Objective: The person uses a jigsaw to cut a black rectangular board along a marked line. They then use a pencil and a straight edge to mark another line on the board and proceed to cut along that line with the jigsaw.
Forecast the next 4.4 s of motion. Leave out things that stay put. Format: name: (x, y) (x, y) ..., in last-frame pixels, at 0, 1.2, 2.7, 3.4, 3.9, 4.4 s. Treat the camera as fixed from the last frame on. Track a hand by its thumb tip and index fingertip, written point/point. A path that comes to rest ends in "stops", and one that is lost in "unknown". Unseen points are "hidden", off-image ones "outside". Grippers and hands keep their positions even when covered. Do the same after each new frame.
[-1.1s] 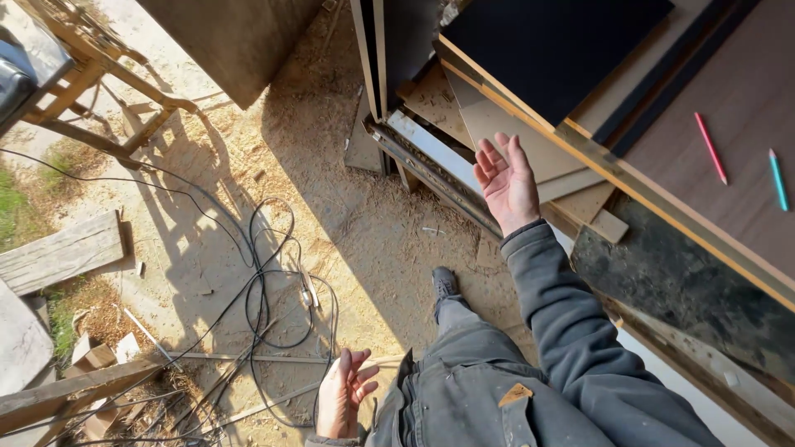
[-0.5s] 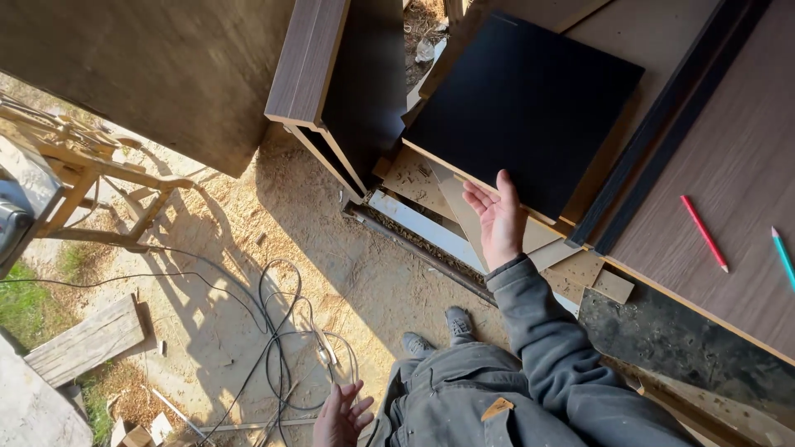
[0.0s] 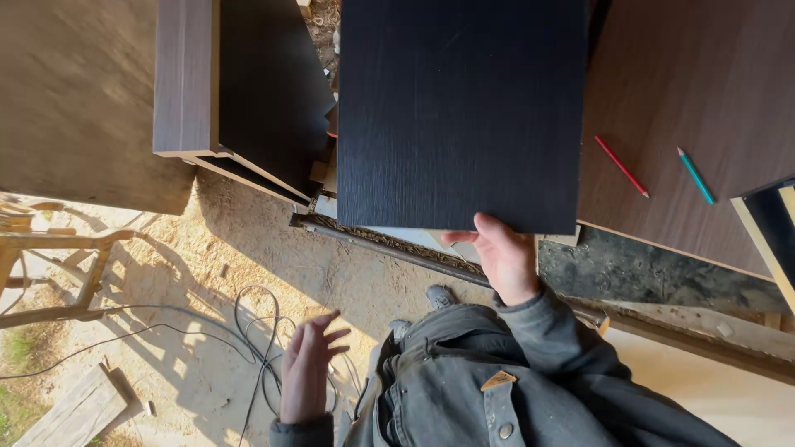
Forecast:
black rectangular board: (461, 106) outside outside outside outside outside
left hand: (308, 327)/(328, 318) outside outside outside outside outside
right hand: (483, 217)/(476, 202) outside/(231, 446) outside outside outside outside

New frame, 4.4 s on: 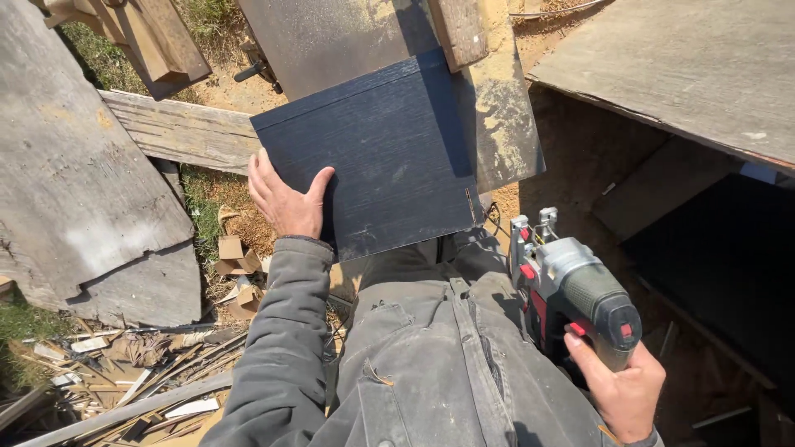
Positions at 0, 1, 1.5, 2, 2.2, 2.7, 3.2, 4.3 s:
black rectangular board: (370, 155) (398, 161) (391, 144) (387, 146) (390, 146) (389, 152) stops
black, red and silver jigsaw: (571, 292) (515, 284) (512, 271) (509, 274) (504, 266) (506, 270) stops
left hand: (332, 166)/(272, 149) (454, 155)/(422, 84) (455, 147)/(423, 79) (455, 147)/(425, 84) (454, 147)/(426, 87) stops
right hand: (574, 338)/(586, 321) (512, 327)/(532, 311) (518, 328)/(532, 309) (530, 318)/(534, 303) (522, 314)/(524, 305) (523, 312)/(524, 309) (527, 315)/(530, 309) (528, 316)/(530, 315)

